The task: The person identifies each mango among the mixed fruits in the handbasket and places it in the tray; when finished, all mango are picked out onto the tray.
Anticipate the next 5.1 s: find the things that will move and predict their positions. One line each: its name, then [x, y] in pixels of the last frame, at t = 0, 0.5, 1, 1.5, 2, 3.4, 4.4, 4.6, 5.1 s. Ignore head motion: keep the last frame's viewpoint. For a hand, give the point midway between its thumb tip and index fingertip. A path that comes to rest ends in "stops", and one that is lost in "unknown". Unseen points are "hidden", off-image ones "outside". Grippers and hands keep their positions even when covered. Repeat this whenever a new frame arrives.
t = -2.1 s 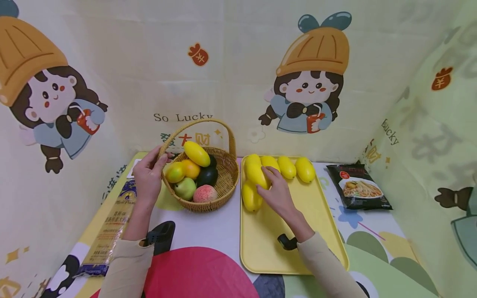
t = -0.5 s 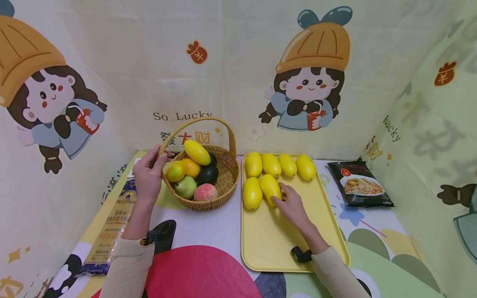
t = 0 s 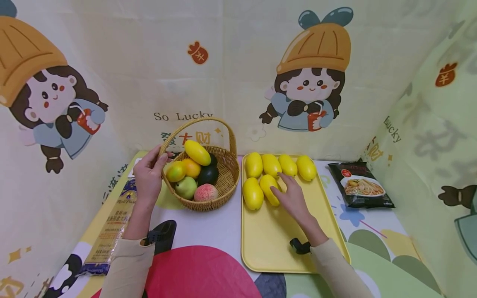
yellow mango: [197, 152] [197, 152] [197, 152] [197, 152] [195, 152] [218, 160] [251, 169] [261, 172] [288, 181]
right hand: [274, 181] [253, 172] [224, 164] [206, 157] [196, 153] [222, 160] [257, 173] [268, 176] [295, 184]

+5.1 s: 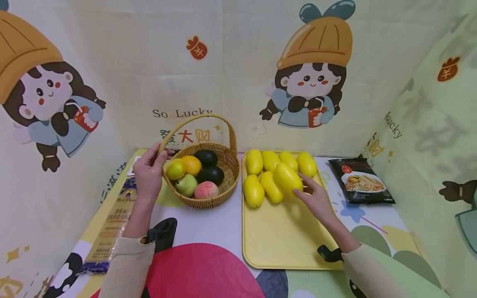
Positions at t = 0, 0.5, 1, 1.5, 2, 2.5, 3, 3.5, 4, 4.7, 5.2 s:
yellow mango: [288, 179] [293, 189] [291, 187] stops
right hand: [295, 181] [301, 188] [300, 186] [302, 183] [299, 177] [270, 174] [238, 172] [208, 174] [184, 171] [174, 170] [174, 169]

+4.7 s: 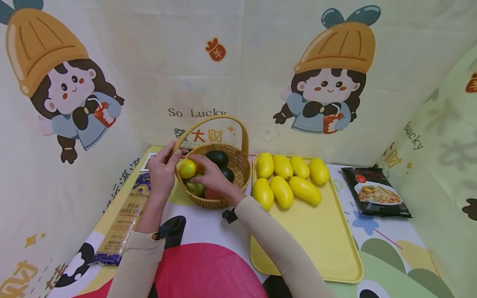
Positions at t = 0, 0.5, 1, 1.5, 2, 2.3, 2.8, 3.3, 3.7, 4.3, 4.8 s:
yellow mango with green tip: [187, 169] [190, 167] [199, 164] [216, 165] [237, 166] [254, 164] [285, 166] [313, 170] [326, 175] [326, 189] [324, 196]
right hand: [186, 169] [187, 168] [198, 163] [215, 159] [236, 159] [254, 159] [287, 162] [317, 165] [329, 169] [329, 184] [327, 191]

